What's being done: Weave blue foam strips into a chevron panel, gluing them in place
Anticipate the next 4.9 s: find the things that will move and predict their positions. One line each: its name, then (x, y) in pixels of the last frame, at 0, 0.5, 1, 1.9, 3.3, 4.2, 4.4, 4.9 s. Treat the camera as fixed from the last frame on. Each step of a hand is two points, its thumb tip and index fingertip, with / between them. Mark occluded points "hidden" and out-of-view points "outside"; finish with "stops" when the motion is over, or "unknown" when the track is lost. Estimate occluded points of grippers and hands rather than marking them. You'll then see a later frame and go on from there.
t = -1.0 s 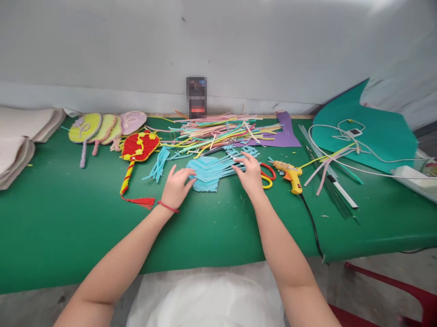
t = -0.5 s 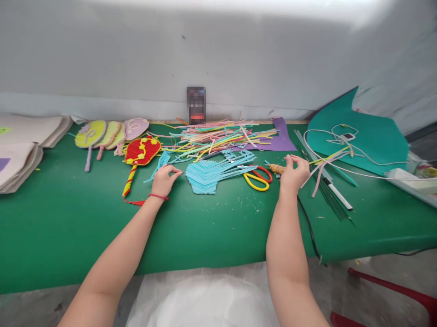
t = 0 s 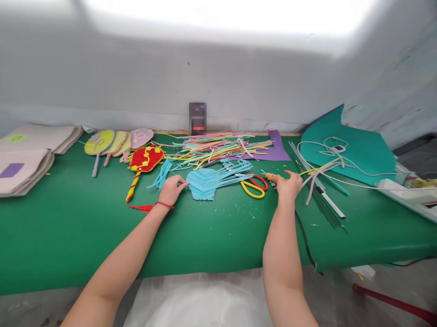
blue chevron strip panel: (203, 183) (203, 183) (204, 183) (201, 175) (199, 182) (196, 139) (190, 141) (190, 143)
red and yellow scissors: (253, 185) (253, 185) (253, 185) (253, 185) (253, 185) (241, 183) (236, 181) (225, 179)
left hand: (188, 182)/(185, 185) (181, 176)/(183, 181) (186, 177)/(185, 170) (189, 181)/(182, 168) (198, 187)/(198, 177) (194, 143)/(194, 136) (188, 143)/(184, 133) (191, 146)/(186, 138)
right hand: (280, 176)/(284, 170) (228, 176)/(225, 172) (219, 183)/(215, 179) (225, 173)/(223, 182) (220, 178)/(217, 182) (244, 187)/(246, 184) (229, 180)/(237, 184) (220, 176)/(219, 184)

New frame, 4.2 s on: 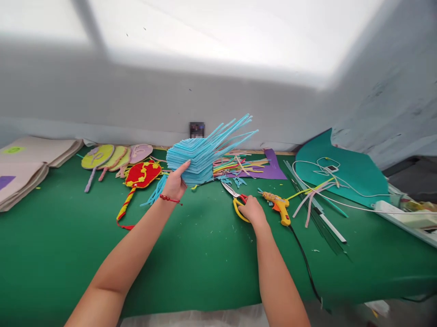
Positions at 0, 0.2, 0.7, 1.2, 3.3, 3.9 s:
blue chevron strip panel: (194, 159) (188, 161) (189, 164) (194, 168) (211, 189) (192, 168)
red and yellow scissors: (238, 202) (233, 200) (222, 199) (221, 200) (231, 200) (221, 198)
left hand: (192, 162)/(192, 155) (186, 162)/(183, 152) (189, 166)/(185, 157) (195, 170)/(191, 162) (211, 193)/(215, 185) (191, 169)/(187, 162)
right hand: (242, 206)/(244, 203) (226, 198)/(234, 203) (216, 196)/(216, 203) (214, 197)/(216, 205) (219, 192)/(211, 197) (216, 197)/(216, 203)

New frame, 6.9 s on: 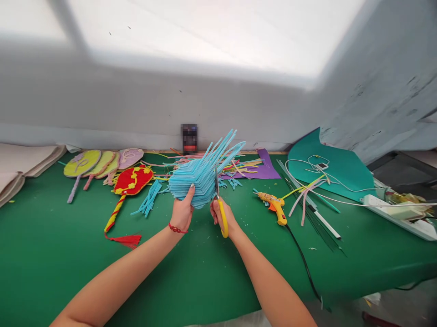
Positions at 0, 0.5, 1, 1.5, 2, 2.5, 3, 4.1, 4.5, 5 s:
blue chevron strip panel: (195, 180) (195, 181) (191, 179) (190, 179) (193, 182) (190, 206) (187, 202) stops
red and yellow scissors: (218, 203) (223, 201) (227, 199) (230, 197) (227, 206) (236, 212) stops
short blue strip: hidden hidden hidden hidden hidden hidden hidden (258, 170) (242, 193) (224, 207)
left hand: (194, 184)/(188, 176) (194, 184)/(189, 176) (191, 181)/(185, 173) (184, 177)/(187, 170) (189, 182)/(192, 174) (188, 204)/(189, 196) (185, 205)/(185, 195) (185, 205)/(186, 193) stops

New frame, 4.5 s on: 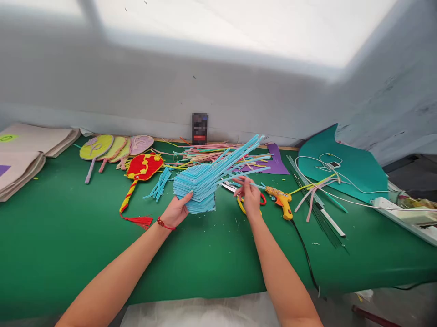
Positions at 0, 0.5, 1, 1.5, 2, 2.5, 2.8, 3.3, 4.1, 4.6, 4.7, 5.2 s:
blue chevron strip panel: (197, 187) (198, 189) (206, 195) stops
short blue strip: (251, 184) (233, 197) (256, 184) (243, 185) (223, 194) (229, 190) (231, 187) (215, 200) hidden hidden hidden hidden
left hand: (193, 191)/(193, 179) (193, 193)/(194, 180) (205, 197)/(207, 192) (194, 202)/(190, 186) (208, 215)/(208, 197) (193, 202)/(194, 188) (191, 200)/(193, 188) (211, 218)/(217, 205) (199, 203)/(201, 188) (207, 219)/(208, 201) (207, 220)/(206, 201) (205, 219)/(199, 201)
right hand: (247, 179)/(238, 180) (218, 197)/(219, 195) (251, 187)/(250, 183) (245, 187)/(238, 179) (225, 194)/(215, 188) (230, 190)/(222, 184) (232, 189)/(225, 183) (216, 200)/(207, 196) (210, 208)/(212, 213) stops

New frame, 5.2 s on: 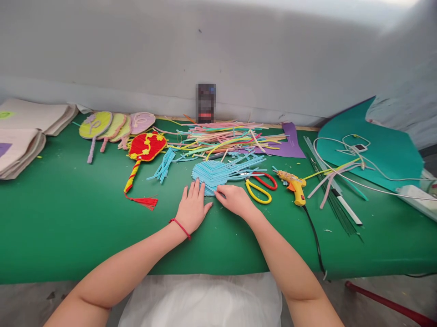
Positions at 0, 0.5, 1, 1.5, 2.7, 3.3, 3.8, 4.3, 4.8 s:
right hand: (217, 193)/(219, 197) (216, 192)/(220, 197) (218, 192)/(218, 190) (217, 190)/(216, 191) (216, 191)/(212, 189) stops

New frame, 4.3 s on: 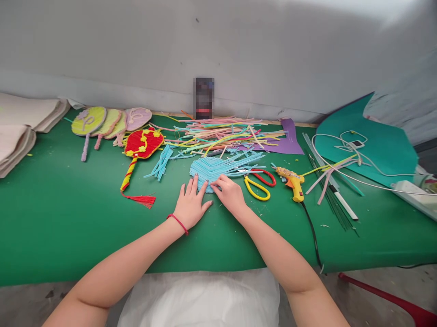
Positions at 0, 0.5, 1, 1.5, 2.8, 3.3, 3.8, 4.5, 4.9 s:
right hand: (213, 185)/(211, 186) (214, 185)/(212, 185) (219, 188)/(218, 183) (215, 188)/(216, 188) (213, 182)/(211, 184) (215, 183)/(211, 183) (225, 180)/(223, 183) (270, 160)/(268, 162) (294, 180)/(300, 185)

